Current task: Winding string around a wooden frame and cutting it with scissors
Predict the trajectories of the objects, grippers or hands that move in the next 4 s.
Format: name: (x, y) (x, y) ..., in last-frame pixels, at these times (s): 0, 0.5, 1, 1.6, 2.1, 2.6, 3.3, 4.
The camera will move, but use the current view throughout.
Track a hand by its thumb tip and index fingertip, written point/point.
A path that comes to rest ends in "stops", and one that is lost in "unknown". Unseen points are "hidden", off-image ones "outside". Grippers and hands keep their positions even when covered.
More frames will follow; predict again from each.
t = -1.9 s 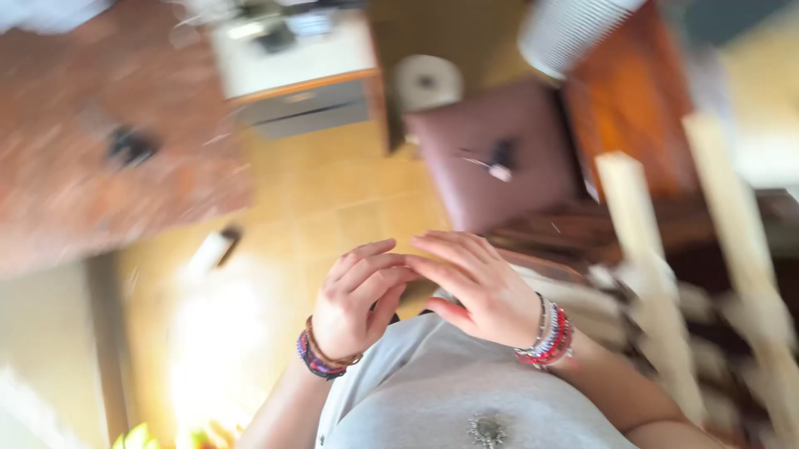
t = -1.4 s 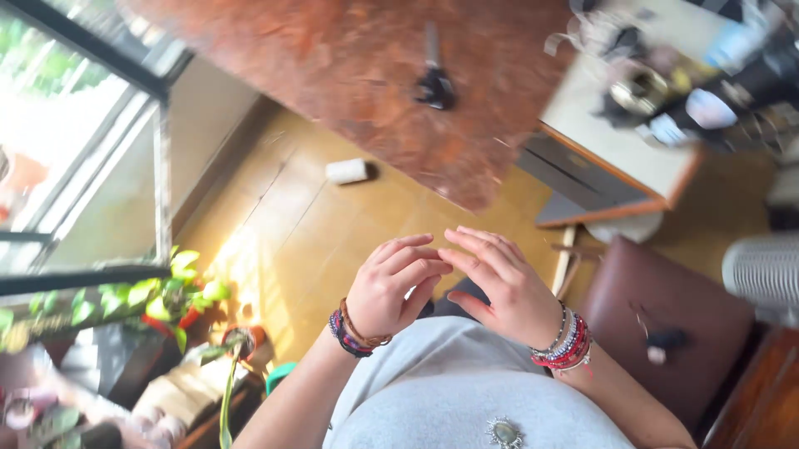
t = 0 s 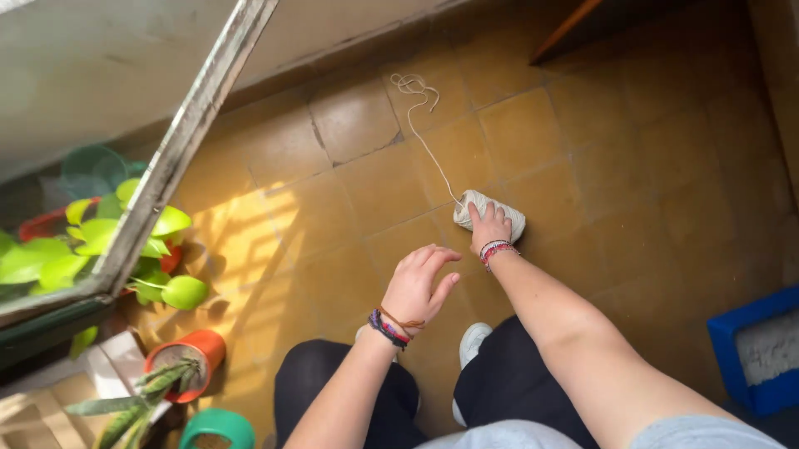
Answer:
spool of white string: (489, 216) (466, 208) (428, 219) (428, 217) (435, 232) (435, 232) (435, 232) hidden
length of white string: (421, 131) (414, 119) (415, 113) (432, 137) hidden hidden hidden hidden
left hand: (456, 277)/(459, 260) (440, 265)/(442, 250) (435, 240)/(435, 227) (425, 234)/(416, 194) (393, 268)/(405, 285) unknown
right hand: (474, 245)/(472, 204) (456, 223)/(464, 196) (447, 245)/(443, 223) (447, 215)/(448, 236) outside unknown

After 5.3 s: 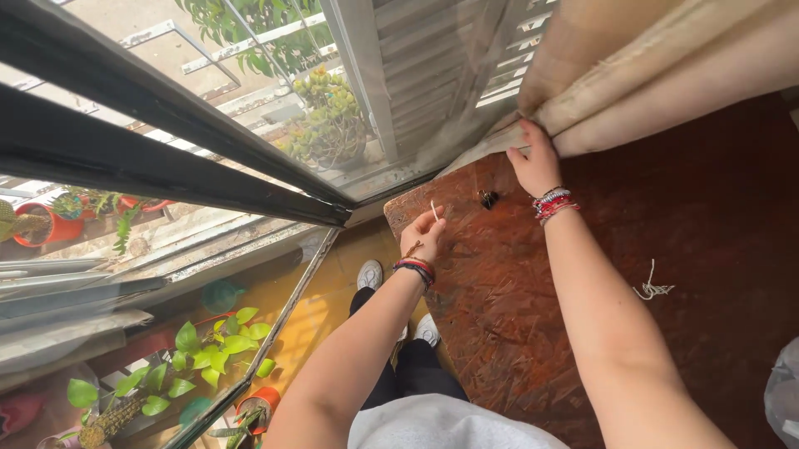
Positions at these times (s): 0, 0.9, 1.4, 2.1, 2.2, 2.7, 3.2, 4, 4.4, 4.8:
black binder clip: (488, 198) (440, 172) (428, 172) (428, 178) (428, 179) (426, 182) (441, 182) stops
beige curtain: (649, 72) (577, 93) stops
length of white string: (434, 211) (423, 192) (430, 190) (429, 193) (428, 193) (429, 194) (451, 259) (536, 427) outside (517, 407)
left hand: (444, 222)/(442, 210) (442, 205)/(439, 198) (434, 203)/(427, 200) (434, 204)/(427, 204) (433, 204)/(427, 203) (438, 200)/(428, 200) (467, 324)/(475, 349) outside outside outside
right hand: (511, 150)/(522, 120) (444, 166)/(439, 167) (428, 166)/(421, 163) (427, 171)/(416, 162) (425, 173)/(415, 164) (426, 174)/(418, 157) (471, 302)/(457, 297) outside outside outside

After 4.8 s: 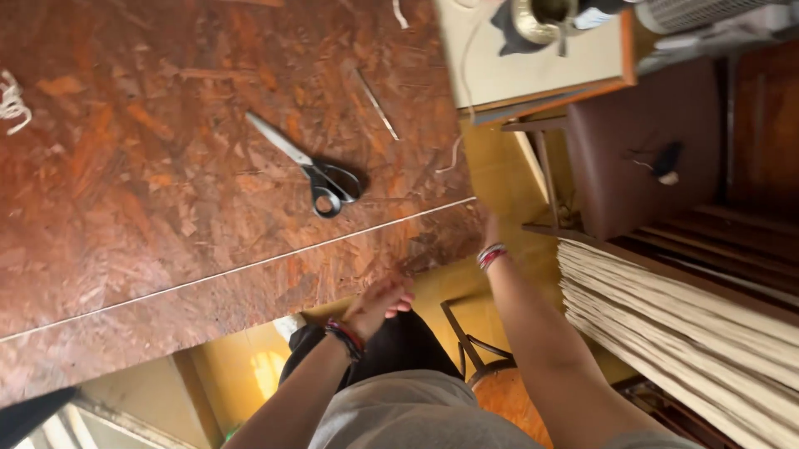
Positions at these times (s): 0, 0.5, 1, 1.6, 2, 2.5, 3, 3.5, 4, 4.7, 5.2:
length of white string: (275, 258) (219, 264) (233, 246) (155, 286) (72, 332) (165, 311) (276, 256) (233, 275) (233, 251) (139, 295) (160, 309)
left hand: (404, 285)/(409, 287) (341, 308)/(348, 316) (52, 375)/(58, 374) outside (155, 354)/(157, 353) (285, 371)/(298, 378) (388, 312)/(389, 288) (290, 302)/(292, 300) outside (14, 387)/(26, 368) (297, 362)/(305, 368)
right hand: (458, 194)/(451, 197) (335, 334)/(336, 333) (197, 389)/(201, 377) outside/(79, 441) (28, 388)/(44, 374) (377, 270)/(395, 297) (484, 206)/(492, 213) (304, 337)/(304, 314) (212, 385)/(215, 375) (107, 379)/(106, 368) (311, 296)/(309, 311)

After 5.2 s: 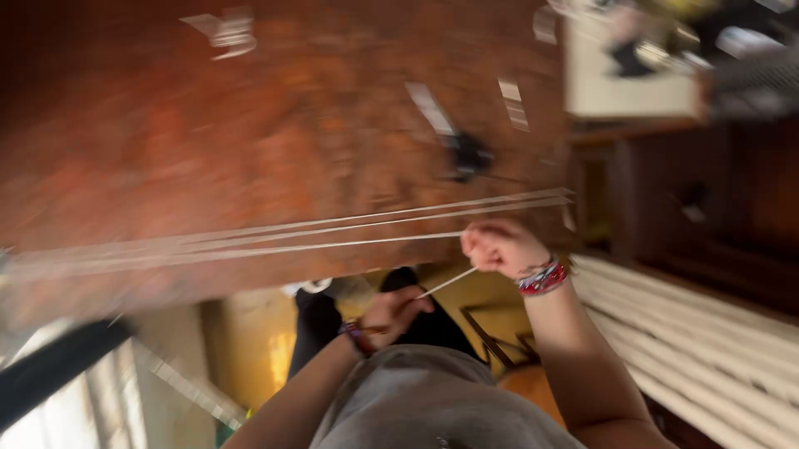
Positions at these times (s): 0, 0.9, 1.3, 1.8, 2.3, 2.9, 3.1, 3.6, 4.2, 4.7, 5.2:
length of white string: (325, 234) (325, 237) (355, 213) (333, 218) (302, 238) (390, 221) (363, 231) (317, 230) (338, 215) (307, 230) (327, 232)
left hand: (426, 301)/(431, 307) (415, 270)/(410, 271) (177, 301)/(180, 296) (19, 267)/(20, 252) (357, 286)/(361, 316) (476, 296)/(479, 309) (470, 299)/(462, 274) (383, 272)/(384, 286) (33, 293)/(47, 279) (263, 296)/(263, 306) (446, 298)/(442, 301)
right hand: (473, 235)/(467, 249) (386, 293)/(382, 301) (321, 336)/(307, 320) (245, 349)/(239, 340) (278, 291)/(267, 300) (599, 200)/(593, 201) (554, 211)/(551, 211) (362, 323)/(366, 310) (282, 341)/(276, 331) (279, 281)/(272, 269) (526, 222)/(540, 250)

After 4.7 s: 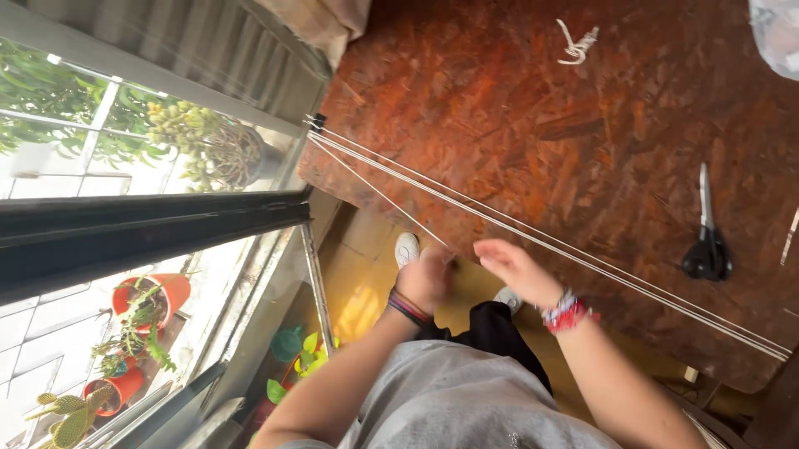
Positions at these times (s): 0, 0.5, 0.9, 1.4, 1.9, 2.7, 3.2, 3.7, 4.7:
length of white string: (524, 233) (537, 244) (577, 262) (496, 239) (538, 236) (513, 226) (538, 244) (558, 262) (527, 225)
left hand: (455, 262)/(443, 269) (596, 367)/(589, 367) (640, 376)/(640, 380) (555, 337)/(558, 330) (328, 216)/(336, 213) (426, 241)/(431, 242) (583, 346)/(585, 347) (605, 364)/(616, 344) (312, 184)/(318, 184)
right hand: (483, 260)/(475, 246) (751, 357)/(750, 393) (784, 361)/(773, 360) (521, 325)/(529, 315) (470, 315)/(463, 302) (457, 254)/(453, 240) (731, 343)/(724, 360) (738, 358)/(740, 364) (436, 305)/(432, 295)

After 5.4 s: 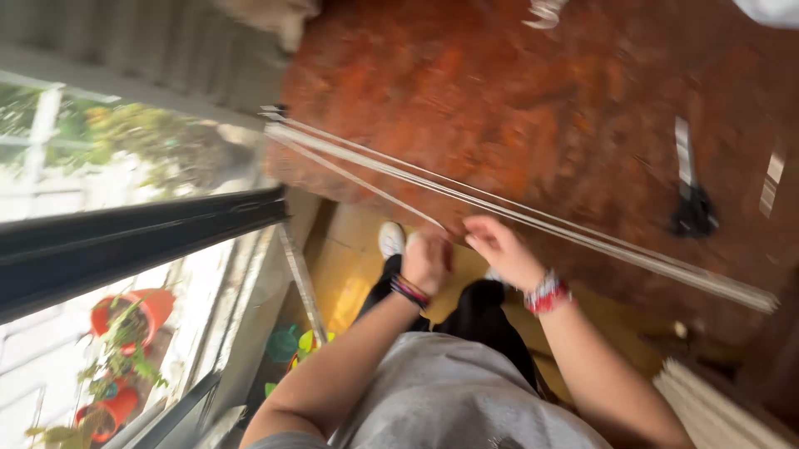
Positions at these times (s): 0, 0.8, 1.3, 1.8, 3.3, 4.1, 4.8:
length of white string: (499, 210) (569, 240) (477, 224) (512, 206) (552, 239) (511, 218) (503, 204)
left hand: (445, 231)/(457, 261) (620, 338)/(612, 339) (531, 308)/(525, 301) (300, 187)/(306, 188) (618, 341)/(617, 338) (394, 229)/(398, 241) (275, 126)/(281, 114)
right hand: (468, 240)/(464, 223) (790, 324)/(780, 325) (495, 302)/(497, 304) (442, 286)/(435, 277) (783, 316)/(773, 315) (461, 305)/(457, 294) (412, 292)/(411, 293)

